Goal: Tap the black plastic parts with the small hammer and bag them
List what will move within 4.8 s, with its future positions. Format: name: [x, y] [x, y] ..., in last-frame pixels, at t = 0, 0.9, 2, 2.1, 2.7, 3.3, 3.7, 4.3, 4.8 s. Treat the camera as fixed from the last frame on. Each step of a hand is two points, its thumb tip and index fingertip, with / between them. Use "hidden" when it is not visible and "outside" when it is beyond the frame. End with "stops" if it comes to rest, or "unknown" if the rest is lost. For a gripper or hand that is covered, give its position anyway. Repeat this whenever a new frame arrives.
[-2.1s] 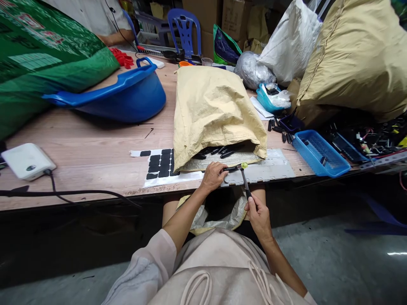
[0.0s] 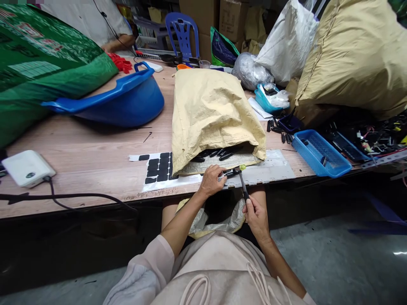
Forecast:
small hammer with yellow tip: [244, 187] [252, 186] [246, 189] [249, 186] [255, 188] [254, 188] [254, 189] [250, 188] [243, 187]
black plastic part: hidden hidden hidden hidden hidden hidden [228, 162] [228, 174] [227, 173]
left hand: [225, 177]/[228, 172] [226, 176]/[227, 174] [227, 176]/[229, 175] [228, 175]/[229, 175] [228, 178]/[228, 180] [228, 190]/[231, 188] [225, 165]/[225, 163] [225, 177]/[225, 175] [226, 177]/[226, 174]
right hand: [247, 199]/[241, 197] [253, 195]/[245, 194] [247, 200]/[243, 199] [250, 199]/[244, 200] [256, 198]/[248, 194] [256, 197]/[248, 194] [255, 197]/[247, 194] [250, 198]/[246, 192] [246, 200]/[244, 192]

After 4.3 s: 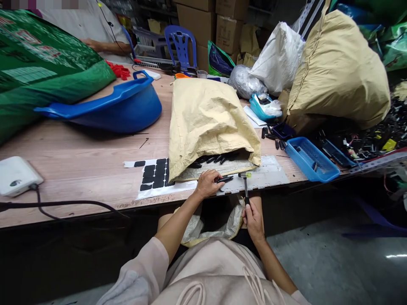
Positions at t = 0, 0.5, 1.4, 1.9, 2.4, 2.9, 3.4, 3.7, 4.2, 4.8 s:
black plastic part: [225, 180] [223, 179] [224, 170] [227, 177] hidden hidden hidden hidden hidden hidden
black plastic part: hidden hidden hidden hidden hidden [196, 166] [225, 180] stops
left hand: [222, 183]/[221, 181] [223, 183]/[223, 180] [217, 170]/[219, 179] [223, 180]/[222, 186] [223, 218]/[225, 214] [196, 171]/[197, 168] [226, 183]/[227, 179] stops
right hand: [247, 204]/[242, 197] [243, 205]/[240, 197] [254, 208]/[246, 202] [253, 207]/[246, 201] [253, 207]/[245, 200] [252, 206]/[244, 200] [251, 206]/[244, 201] [249, 204]/[243, 202] [243, 206]/[240, 199] [243, 206]/[239, 202]

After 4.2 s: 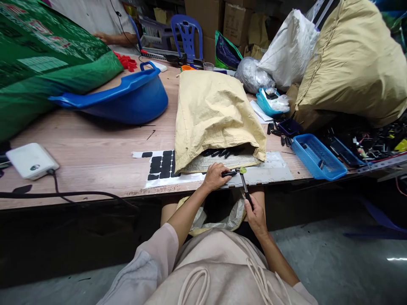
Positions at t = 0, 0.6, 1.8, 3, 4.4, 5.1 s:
small hammer with yellow tip: [245, 188] [246, 188] [254, 189] [253, 189] [243, 187] [238, 190]
left hand: [229, 177]/[230, 173] [229, 175]/[230, 173] [222, 207]/[225, 206] [225, 170]/[226, 167] [225, 176]/[227, 170] [225, 175]/[226, 172]

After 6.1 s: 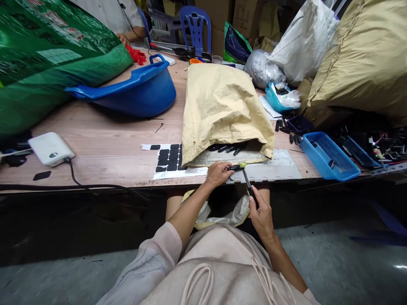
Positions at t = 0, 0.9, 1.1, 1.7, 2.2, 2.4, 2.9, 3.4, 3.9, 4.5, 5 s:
small hammer with yellow tip: [248, 183] [262, 186] [262, 186] [261, 185] [261, 185] [261, 185] [261, 185] [261, 185] [260, 184] [249, 183] [245, 184]
black plastic part: [233, 168] [236, 168] [235, 168] [237, 199] hidden hidden hidden hidden hidden hidden hidden
black plastic part: hidden hidden hidden hidden hidden [234, 151] [235, 161] [233, 165] [232, 167] stops
left hand: [231, 172]/[231, 167] [230, 165]/[229, 171] [230, 165]/[227, 173] [235, 198]/[233, 198] [235, 197]/[233, 198] [239, 160]/[237, 158] [232, 162]/[233, 163] [231, 165]/[231, 165] [231, 170]/[232, 166] stops
right hand: [250, 198]/[249, 185] [263, 194]/[257, 189] [263, 194]/[257, 190] [262, 194]/[256, 190] [261, 194]/[255, 190] [261, 194]/[255, 190] [261, 194]/[255, 190] [261, 194]/[255, 190] [258, 194]/[254, 191] [248, 196]/[249, 187] [245, 197]/[246, 189]

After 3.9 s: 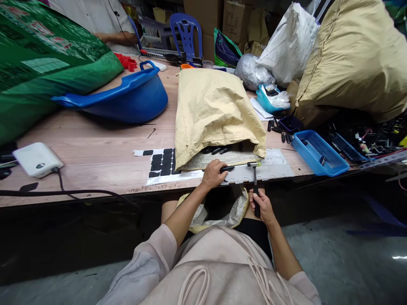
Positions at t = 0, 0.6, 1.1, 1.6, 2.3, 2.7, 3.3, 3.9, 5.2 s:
small hammer with yellow tip: [256, 184] [244, 183] [241, 184] [254, 184] [254, 184] [254, 184] [253, 183] [253, 183] [256, 182]
black plastic part: [227, 169] [228, 169] [227, 169] [228, 165] [233, 198] hidden hidden hidden hidden
black plastic part: hidden hidden hidden hidden hidden hidden [238, 152] [229, 166] [230, 165]
left hand: [226, 171]/[227, 168] [228, 171]/[229, 168] [228, 171]/[228, 169] [224, 163]/[223, 171] [229, 194]/[225, 201] [231, 195]/[231, 196] [239, 154]/[237, 153] [226, 169]/[226, 166] [227, 168]/[227, 167]
right hand: [253, 194]/[250, 191] [244, 196]/[244, 188] [241, 197]/[242, 189] [253, 193]/[249, 190] [254, 193]/[248, 190] [253, 193]/[248, 190] [253, 193]/[247, 191] [253, 193]/[248, 190] [256, 189]/[251, 189]

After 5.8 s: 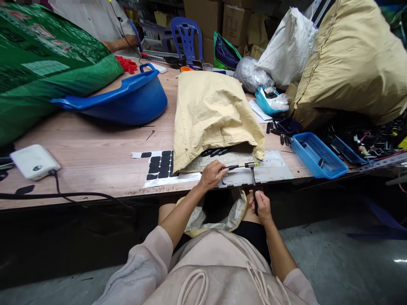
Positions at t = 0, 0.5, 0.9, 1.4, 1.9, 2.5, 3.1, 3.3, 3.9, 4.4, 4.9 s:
small hammer with yellow tip: [254, 184] [253, 183] [253, 183] [253, 183] [249, 183] [239, 186] [253, 184] stops
black plastic part: hidden hidden [222, 151] [227, 167] [228, 171] [225, 171] [227, 171] [226, 171] [223, 205] hidden hidden
left hand: [227, 170]/[226, 171] [223, 206]/[222, 203] [227, 157]/[226, 155] [228, 170]/[227, 167] [228, 174]/[227, 171] [228, 173]/[228, 171] [226, 175]/[227, 171] [226, 175]/[227, 171] [221, 208]/[223, 204] [234, 174]/[234, 168] [232, 157]/[230, 156]
right hand: [256, 191]/[249, 192] [256, 191]/[249, 192] [256, 191]/[249, 192] [256, 191]/[249, 192] [250, 195]/[247, 192] [243, 198]/[241, 193] [255, 191]/[248, 193] stops

